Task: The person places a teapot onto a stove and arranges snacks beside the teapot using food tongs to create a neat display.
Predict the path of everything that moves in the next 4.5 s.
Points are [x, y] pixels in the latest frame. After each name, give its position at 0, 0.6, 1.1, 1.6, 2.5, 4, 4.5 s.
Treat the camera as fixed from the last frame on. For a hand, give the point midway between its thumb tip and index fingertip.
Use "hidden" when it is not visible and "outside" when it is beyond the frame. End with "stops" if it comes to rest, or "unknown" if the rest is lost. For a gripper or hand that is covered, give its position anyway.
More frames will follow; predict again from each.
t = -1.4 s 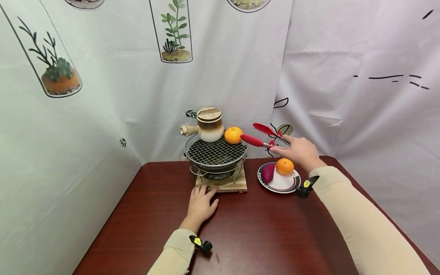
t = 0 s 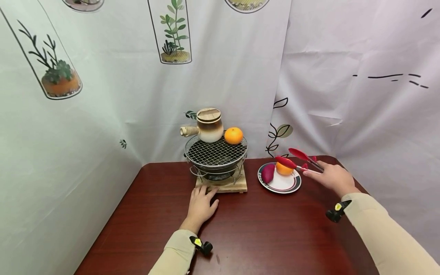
red food tongs: [308, 163] [308, 172] [307, 174] [307, 174] [303, 164] [285, 151] [276, 148]
orange: [285, 168] [285, 168] [285, 166] [285, 165] [280, 156] [258, 143] [248, 141]
right hand: [312, 167] [312, 176] [311, 179] [310, 178] [307, 168] [288, 154] [279, 152]

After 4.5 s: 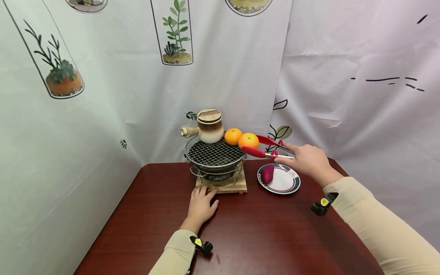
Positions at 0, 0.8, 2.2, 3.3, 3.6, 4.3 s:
red food tongs: [276, 149] [262, 150] [270, 150] [290, 170] [288, 176] [286, 180]
orange: [248, 142] [234, 144] [231, 149] stops
right hand: [279, 152] [263, 153] [273, 152] [294, 173] [292, 179] [289, 184]

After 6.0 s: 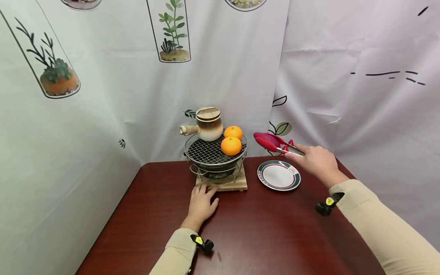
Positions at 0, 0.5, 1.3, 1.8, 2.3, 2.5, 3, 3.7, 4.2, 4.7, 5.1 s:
red food tongs: [286, 147] [279, 139] [249, 139] [235, 143] [222, 147] [221, 148] [221, 149] [222, 146] [242, 137] [263, 136] [283, 137]
purple sweet potato: [268, 140] [261, 132] [228, 135] [217, 140] [208, 144] [207, 145] [208, 148] stops
right hand: [289, 150] [282, 141] [252, 142] [236, 145] [224, 149] [223, 150] [222, 152] [224, 145] [244, 138] [264, 136] [287, 139]

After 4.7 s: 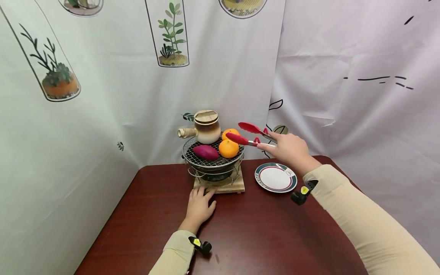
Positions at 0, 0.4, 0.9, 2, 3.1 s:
red food tongs: [259, 138] [279, 139] [306, 144] [329, 167] [331, 179]
right hand: [261, 139] [283, 141] [310, 147] [334, 178] [336, 186]

